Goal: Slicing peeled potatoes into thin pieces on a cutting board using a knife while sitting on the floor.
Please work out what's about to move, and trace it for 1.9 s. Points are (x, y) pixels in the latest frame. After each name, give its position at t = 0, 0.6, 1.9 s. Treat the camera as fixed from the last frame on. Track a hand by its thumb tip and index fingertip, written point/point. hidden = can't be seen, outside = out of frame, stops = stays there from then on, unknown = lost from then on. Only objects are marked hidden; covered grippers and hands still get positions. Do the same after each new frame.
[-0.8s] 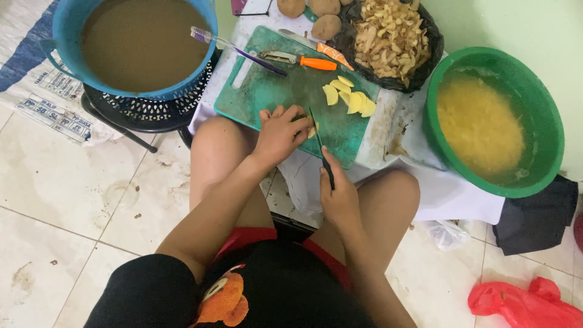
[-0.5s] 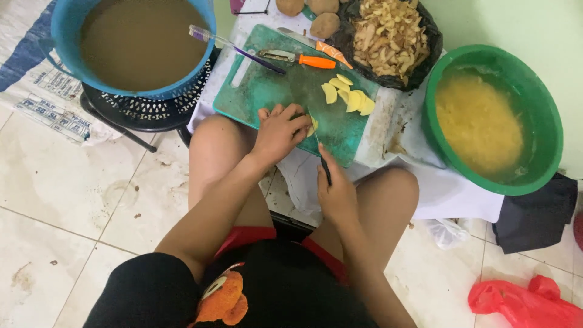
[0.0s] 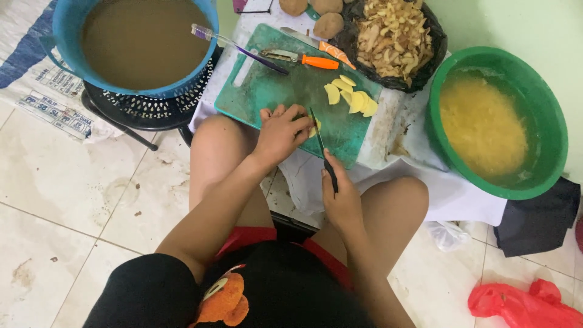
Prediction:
black-handled kitchen knife: (324, 155) (327, 155) (321, 142)
right hand: (326, 172)/(326, 151) (331, 173)/(328, 151) (324, 158)/(324, 140)

